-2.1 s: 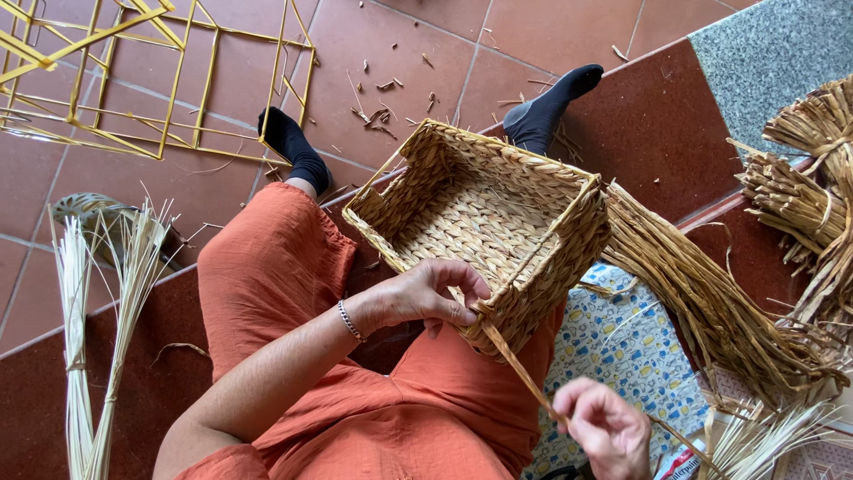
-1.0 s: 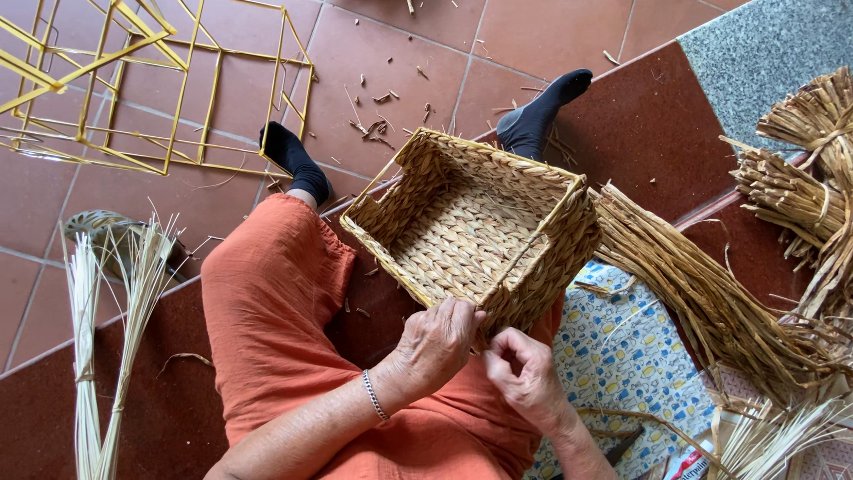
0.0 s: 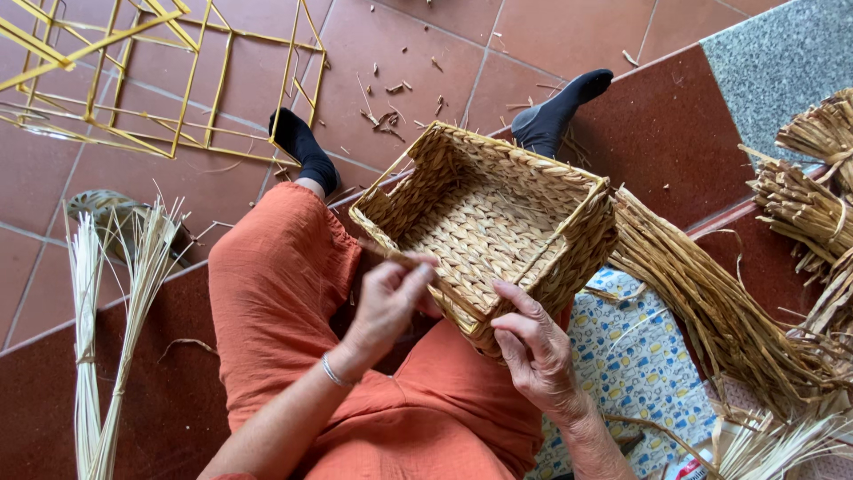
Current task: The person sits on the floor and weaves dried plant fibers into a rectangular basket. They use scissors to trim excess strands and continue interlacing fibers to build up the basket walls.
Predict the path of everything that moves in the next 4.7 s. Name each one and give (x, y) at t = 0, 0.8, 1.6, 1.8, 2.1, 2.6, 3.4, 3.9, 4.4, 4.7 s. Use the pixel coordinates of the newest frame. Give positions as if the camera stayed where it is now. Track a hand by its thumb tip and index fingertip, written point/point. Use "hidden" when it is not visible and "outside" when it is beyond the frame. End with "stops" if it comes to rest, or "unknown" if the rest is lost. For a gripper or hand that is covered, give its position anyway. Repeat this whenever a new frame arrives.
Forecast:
dried brown fiber strand: (416, 271) (450, 290) (453, 309) (453, 309) (455, 309) (457, 306) (465, 307) stops
left hand: (429, 272)/(437, 260) (433, 275)/(447, 271) (466, 318)/(483, 303) (470, 321)/(490, 308) (465, 324)/(478, 313) (459, 324)/(482, 298) (473, 326)/(480, 316) stops
right hand: (493, 330)/(497, 319) (482, 347)/(488, 332) (485, 350)/(492, 331) (483, 349)/(490, 331) (485, 350)/(493, 333) (483, 350)/(492, 331) (484, 351)/(499, 326) (484, 334)/(491, 322) (480, 336)/(495, 328) (487, 345)/(490, 329)

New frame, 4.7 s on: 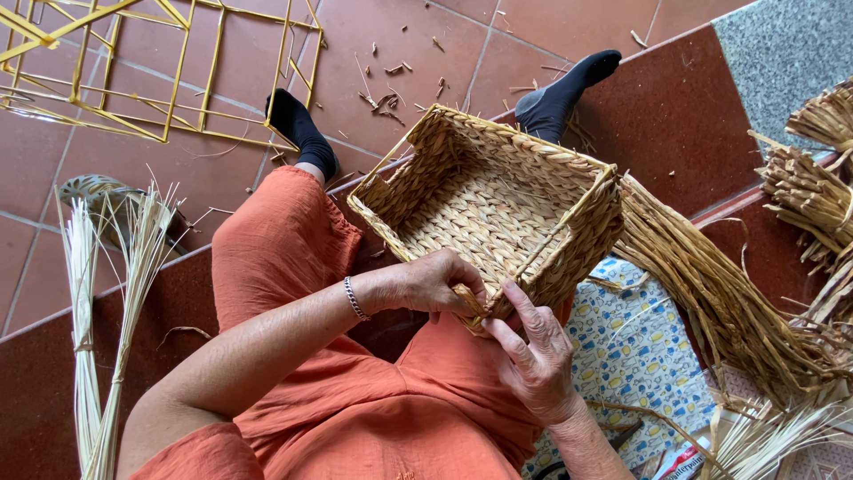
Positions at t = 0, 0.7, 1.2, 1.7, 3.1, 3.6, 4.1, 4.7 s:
dried brown fiber strand: (467, 296) (469, 301) (471, 299) (477, 306) (455, 282) (463, 295) (491, 303) (489, 313)
left hand: (470, 313)/(480, 305) (472, 321)/(476, 321) (476, 317)/(483, 308) (470, 328)/(481, 311) (450, 283)/(449, 280) (469, 312)/(475, 305) (474, 315)/(478, 290) (479, 323)/(485, 311)
right hand: (489, 335)/(491, 319) (495, 338)/(488, 322) (489, 332)/(490, 325) (490, 327)/(498, 319) (473, 301)/(476, 294) (477, 308)/(486, 312) (511, 340)/(510, 340) (493, 321)/(499, 317)

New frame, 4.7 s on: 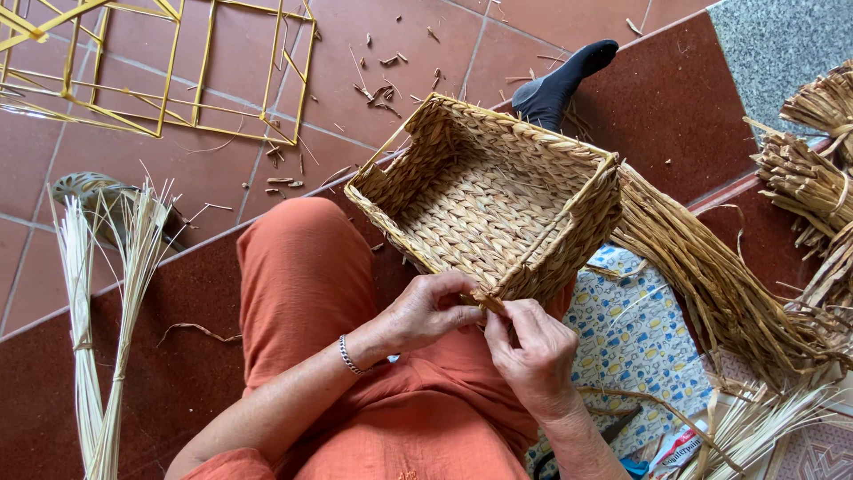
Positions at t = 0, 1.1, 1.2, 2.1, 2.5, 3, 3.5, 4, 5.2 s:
rectangular woven basket: (484, 203) (485, 208) (484, 209) (486, 214) (481, 215) (486, 204) (513, 161) (487, 193) (487, 197)
dried brown fiber strand: (490, 303) (485, 311) (493, 326) (488, 361) (462, 307) (441, 254) (533, 198) (540, 187) (577, 183)
left hand: (481, 313)/(486, 301) (479, 317)/(483, 267) (478, 317)/(482, 273) (478, 312)/(484, 296) (469, 305)/(479, 294) (452, 259)/(458, 252) (494, 188)/(499, 198) (488, 181)/(498, 192) (567, 178)/(568, 181)
right hand: (495, 310)/(501, 306) (496, 330)/(490, 344) (495, 348)/(502, 372) (491, 407)/(498, 423) (492, 390)/(496, 392) (476, 302)/(541, 252) (567, 244)/(609, 181) (581, 211)/(591, 185) (577, 225)/(593, 202)

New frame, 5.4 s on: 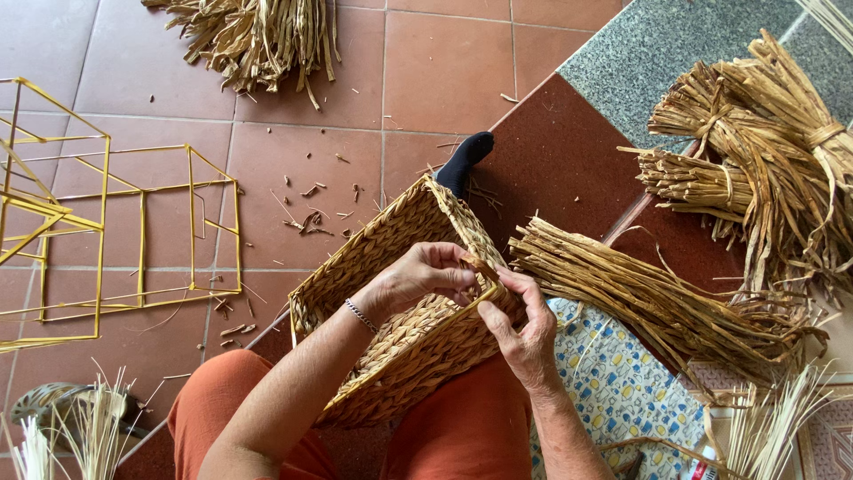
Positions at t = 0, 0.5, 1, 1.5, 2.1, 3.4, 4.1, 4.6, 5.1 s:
dried brown fiber strand: (478, 267) (478, 268) (475, 266) (473, 272) (479, 276) (510, 308) (514, 288) (475, 262) (473, 268)
left hand: (470, 273)/(476, 268) (477, 278)/(480, 266) (467, 279)/(469, 263) (470, 292)/(474, 282) (484, 296)/(486, 292) (479, 305)/(484, 278) (503, 295)/(498, 279) (468, 239)/(454, 206) (454, 258)/(452, 249)
right hand: (486, 305)/(498, 276) (488, 306)/(498, 276) (484, 305)/(497, 276) (489, 307)/(498, 275) (493, 308)/(499, 280) (546, 327)/(545, 325) (539, 324)/(555, 300) (488, 303)/(502, 284) (490, 304)/(502, 288)

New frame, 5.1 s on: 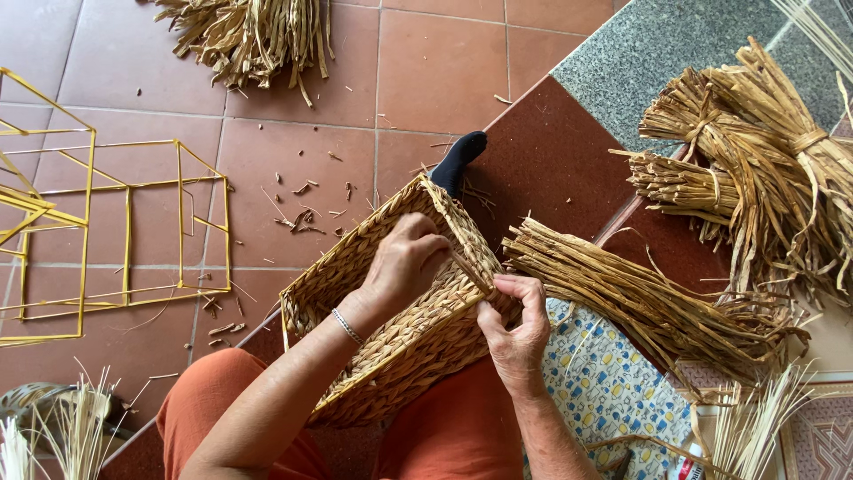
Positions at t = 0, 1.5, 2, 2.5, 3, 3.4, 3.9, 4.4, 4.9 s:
dried brown fiber strand: (467, 268) (470, 283) (470, 282) (470, 286) (493, 329) (477, 352) (485, 337) (474, 334) (474, 345)
left hand: (448, 257)/(446, 249) (469, 294)/(473, 280) (467, 292)/(474, 278) (467, 305)/(475, 274) (468, 310)/(468, 279) (477, 350)/(484, 321) (466, 323)/(476, 303) (483, 294)/(477, 287) (465, 352)/(485, 319)
right hand: (483, 304)/(496, 288) (480, 308)/(487, 304) (480, 309)/(488, 300) (478, 308)/(484, 307) (516, 361)/(518, 364) (486, 379)/(491, 380) (494, 296)/(495, 280) (492, 302)/(490, 288) (491, 296)/(491, 282)

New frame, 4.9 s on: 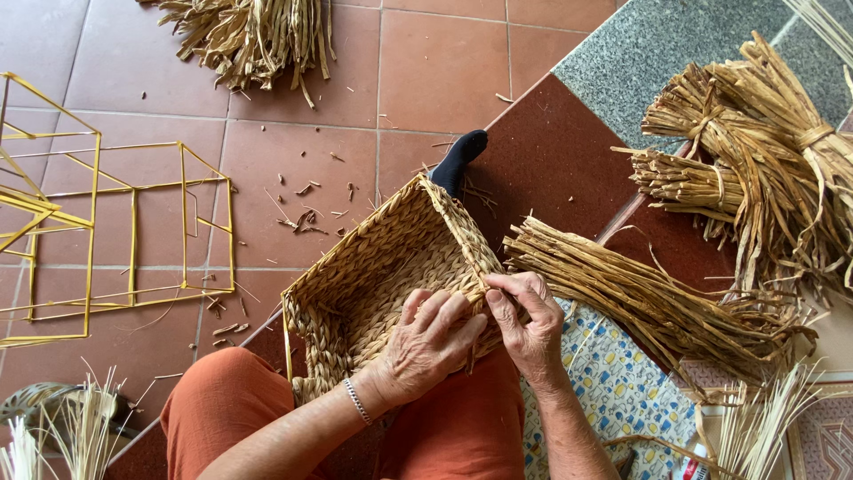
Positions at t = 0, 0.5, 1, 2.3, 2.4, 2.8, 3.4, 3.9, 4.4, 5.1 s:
dried brown fiber strand: (473, 344) (482, 310) (453, 273) (472, 288) (472, 288) (482, 293) (480, 297) (475, 295) (480, 320) (469, 317)
left hand: (465, 351)/(485, 318) (472, 339)/(487, 321) (447, 266)/(450, 245) (464, 285)/(472, 274) (464, 289)/(472, 279) (471, 298)/(476, 290) (474, 300)/(476, 294) (473, 303)/(474, 305) (468, 313)/(478, 297) (459, 312)/(454, 308)
right hand: (491, 295)/(491, 281) (485, 288)/(489, 283) (480, 294)/(491, 288) (482, 311)/(495, 287) (482, 311)/(496, 286) (483, 312)/(501, 301) (479, 313)/(485, 306) (481, 309)/(487, 303) (486, 354)/(492, 354) (466, 331)/(466, 348)

